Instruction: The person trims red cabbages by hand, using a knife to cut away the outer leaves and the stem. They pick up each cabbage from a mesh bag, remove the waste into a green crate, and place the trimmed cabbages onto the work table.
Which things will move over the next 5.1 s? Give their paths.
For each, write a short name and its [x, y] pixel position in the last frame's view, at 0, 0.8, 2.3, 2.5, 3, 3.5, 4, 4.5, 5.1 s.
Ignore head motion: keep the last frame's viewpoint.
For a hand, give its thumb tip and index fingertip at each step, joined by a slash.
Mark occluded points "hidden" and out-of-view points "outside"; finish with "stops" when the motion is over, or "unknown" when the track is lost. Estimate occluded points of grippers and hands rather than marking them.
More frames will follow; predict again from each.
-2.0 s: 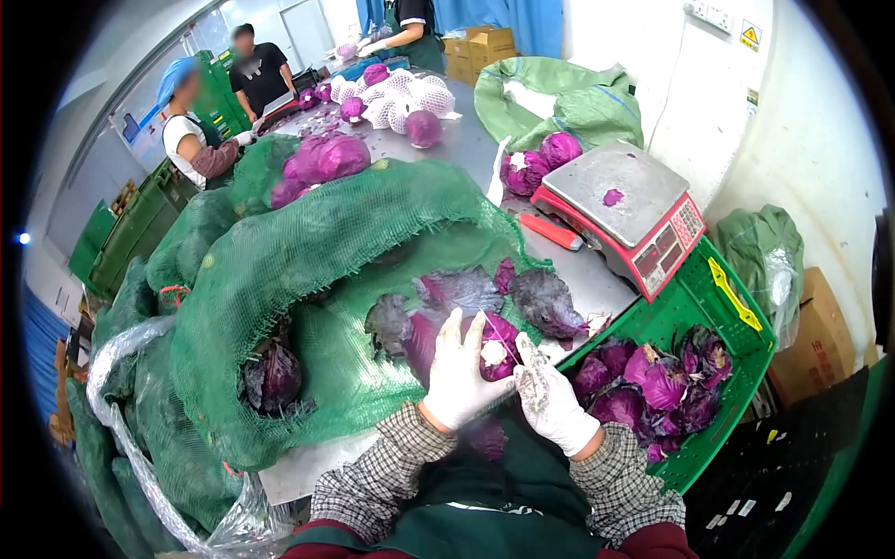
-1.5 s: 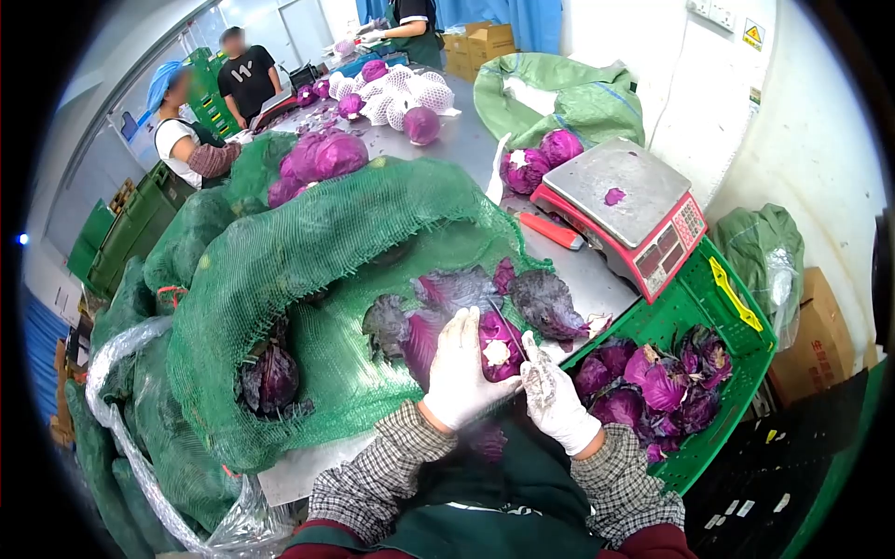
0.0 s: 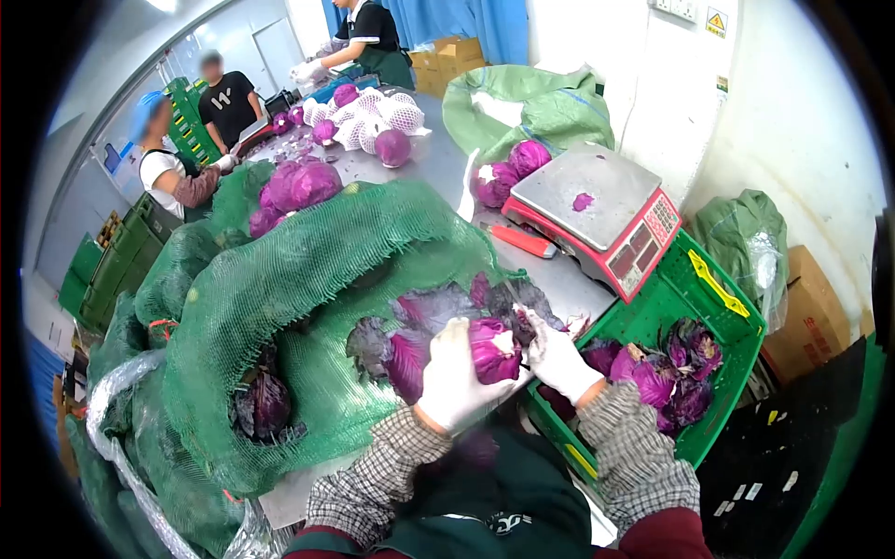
small bright purple cabbage: [489, 351] [490, 352] [226, 551] hidden hidden hidden hidden hidden hidden
red cabbage with dark outer leaves: hidden hidden hidden hidden hidden hidden [363, 265] [357, 290] [346, 337]
curved knife with wooden handle: hidden hidden hidden hidden [457, 327] [490, 321] [474, 310] stops
left hand: [509, 382]/[466, 317] [504, 383]/[460, 321] outside/[203, 542] unknown
right hand: [529, 340]/[525, 304] [520, 339]/[521, 332] [322, 445]/[315, 419] [302, 438]/[302, 425] [455, 370]/[464, 333] [489, 367]/[494, 336] [470, 348]/[468, 335] stops

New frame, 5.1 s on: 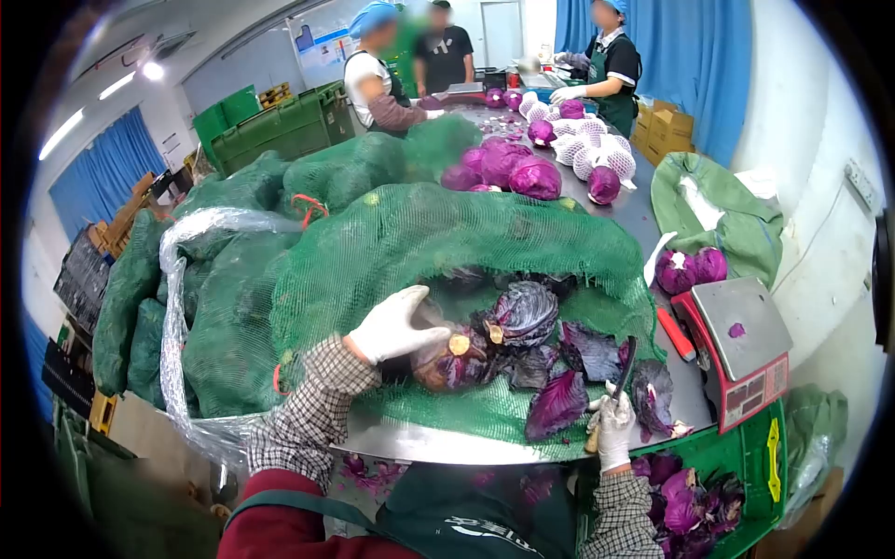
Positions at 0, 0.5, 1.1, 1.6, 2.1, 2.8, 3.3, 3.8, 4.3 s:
red cabbage with brown patches: [447, 359] [454, 355] [483, 384] [577, 415] [584, 410] [585, 400] [584, 404] [531, 409] [524, 407]
curved knife with wooden handle: [624, 375] [622, 375] [548, 385] [652, 429] [611, 437] [599, 429] [594, 420] [589, 411] [585, 395]
left hand: [440, 333]/[419, 289] [462, 389]/[428, 329] [488, 391]/[479, 348] [565, 446]/[567, 374] [581, 441]/[571, 371] [587, 428]/[572, 366] [591, 427]/[570, 367] [522, 435]/[508, 373] [513, 437]/[494, 383]
right hand: [604, 397]/[606, 384] [603, 397]/[608, 383] [532, 421]/[538, 401] [632, 454]/[644, 438] [597, 474]/[600, 461] [587, 452]/[590, 450] [602, 438]/[605, 447] [579, 441]/[579, 434] [552, 438]/[575, 410]

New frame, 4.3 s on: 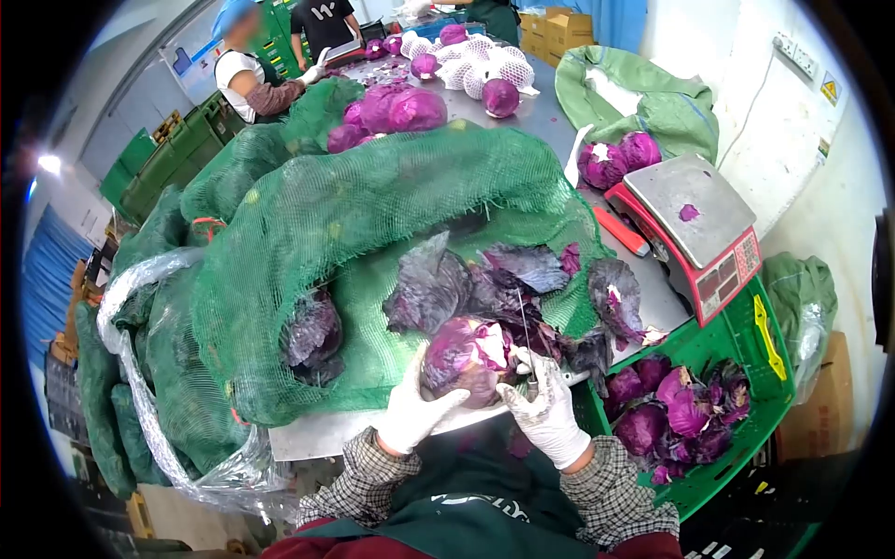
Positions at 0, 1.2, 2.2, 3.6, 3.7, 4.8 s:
red cabbage with brown patches: [466, 361] [468, 366] [476, 392] [483, 386] [473, 385] [507, 378]
curved knife with wooden handle: [526, 330] hidden hidden hidden hidden [481, 336]
left hand: [465, 396]/[426, 343] [464, 382]/[449, 325] [474, 427]/[441, 363] [481, 424]/[469, 350] [475, 421]/[452, 347] [506, 412]/[498, 316]
right hand: [504, 387]/[520, 350] [587, 414]/[595, 415] [537, 353]/[536, 342] [581, 375]/[600, 337] [607, 364]/[613, 346] [514, 370]/[513, 343]

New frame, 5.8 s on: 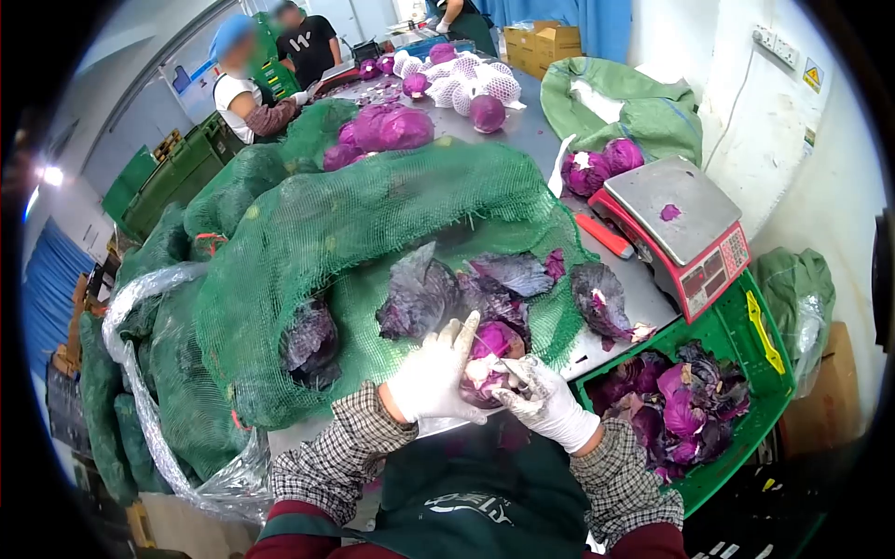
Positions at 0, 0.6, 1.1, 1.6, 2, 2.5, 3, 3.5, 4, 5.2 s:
red cabbage with brown patches: [489, 363] [489, 363] [475, 365] [395, 424] hidden hidden hidden hidden hidden hidden
red cabbage with dark outer leaves: [418, 295] [418, 295] [418, 295] [418, 295] [418, 295] [418, 295] [425, 291] [436, 323] [453, 322] [422, 345]
curved knife with wooden handle: [492, 355] [537, 336] [546, 328] [342, 336] [289, 356] [423, 445] [510, 314] [622, 312] [709, 308] [480, 328]
bunch of loose purple cabbage leaves: [492, 302] [492, 302] [492, 302] [492, 302] [492, 302] [492, 302] [492, 302] [497, 325] [649, 398] hidden
left hand: [482, 416]/[471, 312] [487, 413]/[459, 324] [474, 416]/[443, 330] [353, 427]/[388, 397] unknown
right hand: [495, 393]/[495, 365] [513, 380]/[521, 379] [514, 373]/[523, 375] [346, 395]/[348, 370] [304, 396]/[305, 392] [422, 483]/[415, 477] [481, 371]/[479, 359] [516, 326]/[529, 297] [677, 350]/[688, 336] [493, 372]/[489, 359]

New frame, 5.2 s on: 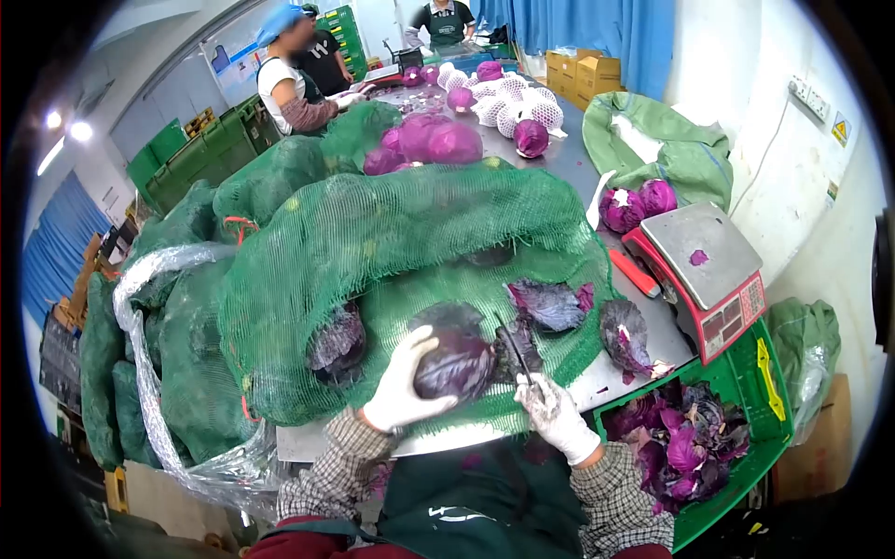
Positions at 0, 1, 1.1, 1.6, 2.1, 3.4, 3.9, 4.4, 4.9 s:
red cabbage with dark outer leaves: [450, 361] [451, 347] [451, 346] [448, 358] [447, 372] [491, 382] [507, 370] [445, 383] [470, 384]
curved knife with wooden handle: [515, 351] [493, 355] [493, 350] [497, 346] [495, 353] [547, 414] [537, 323] hidden hidden
left hand: [453, 400]/[435, 340] [460, 373]/[433, 320] [463, 373]/[434, 321] [462, 391]/[426, 346] [461, 422]/[418, 357] [508, 419]/[476, 351] [529, 396]/[493, 339] [441, 411]/[411, 364] [460, 412]/[443, 352]
right hand: [522, 394]/[520, 381] [497, 377]/[506, 381] [496, 374]/[506, 375] [492, 377]/[497, 375] [497, 399]/[486, 347] [554, 416]/[570, 389] [536, 362]/[539, 361] [554, 372]/[555, 369] [671, 417]/[682, 396]

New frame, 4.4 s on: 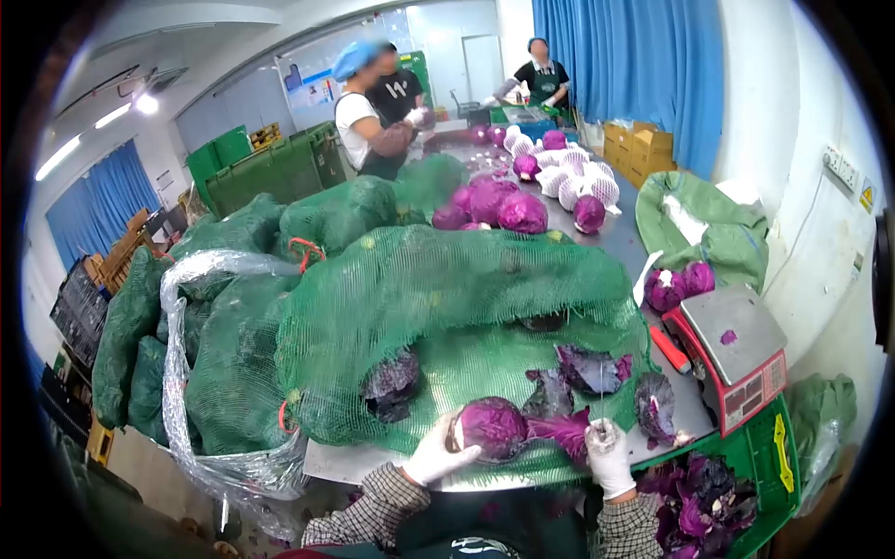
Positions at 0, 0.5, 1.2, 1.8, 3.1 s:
red cabbage with dark outer leaves: [491, 429] [513, 433] [522, 447] [493, 421] [504, 418]
curved knife with wooden handle: hidden hidden [576, 389] [542, 441] [722, 454]
left hand: [484, 453]/[461, 408] [500, 456]/[493, 401] [495, 473]/[518, 416] [490, 455]/[490, 387] [511, 394]/[507, 373]
right hand: [587, 432]/[589, 429] [687, 477]/[699, 459] [580, 430]/[582, 424] [564, 453]/[572, 423] [708, 495]/[711, 482]

